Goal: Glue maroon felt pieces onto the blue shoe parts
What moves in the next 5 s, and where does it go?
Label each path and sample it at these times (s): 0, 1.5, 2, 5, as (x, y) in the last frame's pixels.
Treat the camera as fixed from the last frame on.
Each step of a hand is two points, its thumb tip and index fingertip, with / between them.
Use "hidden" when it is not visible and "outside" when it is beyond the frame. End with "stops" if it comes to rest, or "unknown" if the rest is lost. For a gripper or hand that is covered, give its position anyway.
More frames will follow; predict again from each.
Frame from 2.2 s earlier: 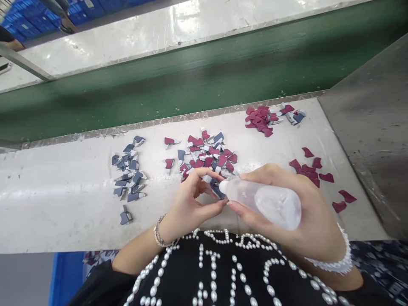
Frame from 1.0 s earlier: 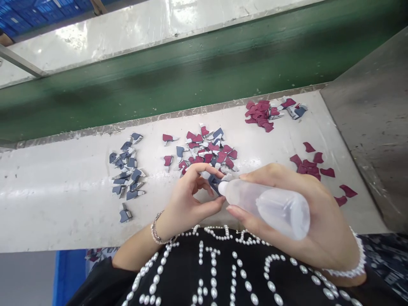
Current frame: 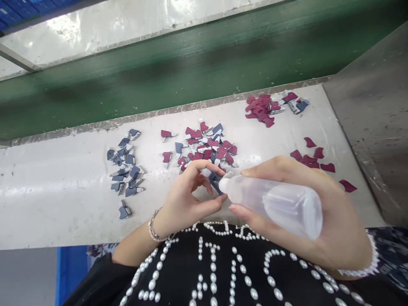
translucent glue bottle: (274, 202) (283, 220) (291, 210) hidden
left hand: (228, 199)/(220, 172) (219, 192)/(216, 169) (218, 193)/(216, 171) unknown
right hand: (234, 209)/(256, 203) (235, 214)/(261, 213) (243, 207)/(265, 208) (241, 165)/(245, 165)

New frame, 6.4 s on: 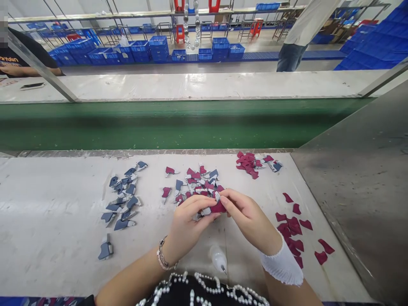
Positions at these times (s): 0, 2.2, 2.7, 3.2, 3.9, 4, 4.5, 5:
translucent glue bottle: (219, 259) hidden hidden (237, 252) (268, 239) (266, 237) (263, 245) (251, 238)
blue shoe part: (212, 207) (186, 199) hidden hidden hidden hidden hidden hidden
blue shoe part: hidden hidden hidden hidden (188, 220) (194, 223) (207, 228) (205, 219)
left hand: (216, 212)/(217, 204) (191, 201)/(186, 189) (155, 185)/(157, 176) (154, 167)/(154, 167) (196, 224)/(188, 217) (202, 227)/(194, 224) (211, 237)/(216, 212) (215, 227)/(208, 205)

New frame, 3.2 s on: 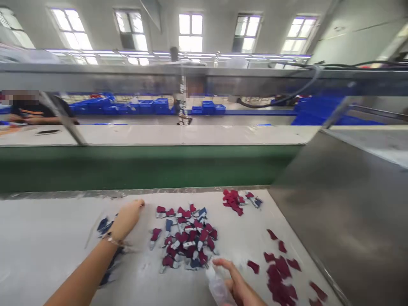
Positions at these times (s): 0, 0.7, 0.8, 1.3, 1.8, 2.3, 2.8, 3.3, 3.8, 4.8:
translucent glue bottle: (219, 287) (241, 264) (238, 261) (234, 267) (225, 260) (221, 261) (217, 258) (216, 262) (218, 264) (222, 265)
blue shoe part: hidden (176, 256) (182, 261) (193, 265) (193, 256) (195, 259) (195, 258) (194, 256) (194, 257) (196, 259)
left hand: (148, 204)/(147, 205) (183, 260)/(176, 254) (189, 264)/(182, 262) (198, 277)/(202, 247) (201, 264)/(195, 241) (206, 272)/(193, 248) (204, 275)/(196, 249) (202, 273)/(197, 248) (200, 273)/(196, 247) (201, 278)/(200, 250)
right hand: (227, 297)/(211, 263) (245, 282)/(227, 266) (239, 277)/(224, 258) (222, 282)/(225, 267) (212, 275)/(214, 257) (205, 268)/(215, 267) (201, 266)/(210, 265) (201, 266)/(210, 266) (202, 271)/(211, 269) (206, 274)/(213, 270)

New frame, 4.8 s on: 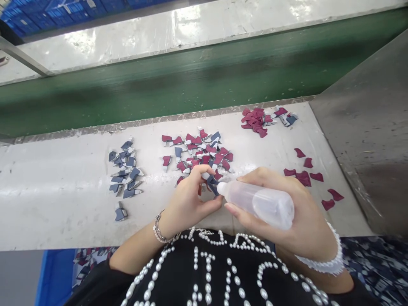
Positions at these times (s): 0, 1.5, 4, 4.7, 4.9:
translucent glue bottle: (258, 201) (269, 204) hidden hidden (228, 211)
blue shoe part: (212, 183) (213, 184) hidden (201, 168) (202, 175)
maroon felt piece: hidden hidden hidden (215, 162) (217, 179)
right hand: (228, 204)/(238, 199) (236, 204)/(247, 202) unknown

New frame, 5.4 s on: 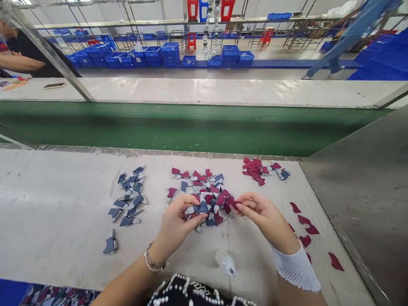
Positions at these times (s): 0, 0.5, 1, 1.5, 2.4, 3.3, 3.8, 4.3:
blue shoe part: (201, 208) (197, 204) (208, 210) (215, 216) (214, 217) (218, 221) (219, 225) (215, 226)
maroon felt piece: (233, 203) (269, 231) stops
maroon felt piece: hidden hidden (274, 223) (255, 220) (222, 219) (223, 226) (224, 230) (216, 230)
left hand: (204, 213)/(198, 206) (200, 209)/(195, 202) (211, 215)/(206, 208) (217, 222)/(211, 215) (219, 225)/(215, 216) (222, 232)/(220, 222) (224, 237)/(222, 225) (219, 236)/(214, 222)
right hand: (236, 200)/(237, 203) (284, 212)/(285, 210) (270, 222)/(273, 221) (254, 221)/(250, 217) (225, 214)/(224, 217) (227, 217)/(224, 223) (227, 218)/(224, 228) (224, 231)/(213, 225)

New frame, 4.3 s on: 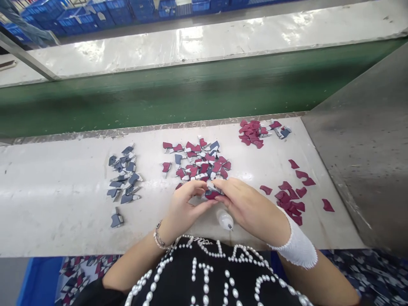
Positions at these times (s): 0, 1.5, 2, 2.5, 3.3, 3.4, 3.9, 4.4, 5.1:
translucent glue bottle: (225, 219) (225, 219) (225, 219) (225, 219) (225, 219) (225, 219) (225, 219) (225, 219) (227, 211)
blue shoe part: (210, 191) hidden hidden hidden hidden hidden (127, 211) stops
maroon felt piece: (212, 195) hidden hidden hidden hidden hidden (126, 207) stops
blue shoe part: hidden hidden hidden (138, 183) (157, 193) (155, 191) (153, 195) (170, 200) (196, 208)
maroon felt piece: hidden hidden (246, 153) (246, 153) (246, 153) (246, 153) (232, 154) (240, 154) (262, 154)
maroon felt piece: hidden hidden (265, 149) (257, 153) (278, 144) stops
right hand: (219, 195)/(208, 191) (239, 152)/(239, 145) (256, 163)/(258, 157) (246, 156)/(247, 153) (249, 155)/(250, 147) (246, 158)/(248, 150) (226, 159)/(228, 152) (248, 145)/(251, 139) (222, 223)/(220, 201)

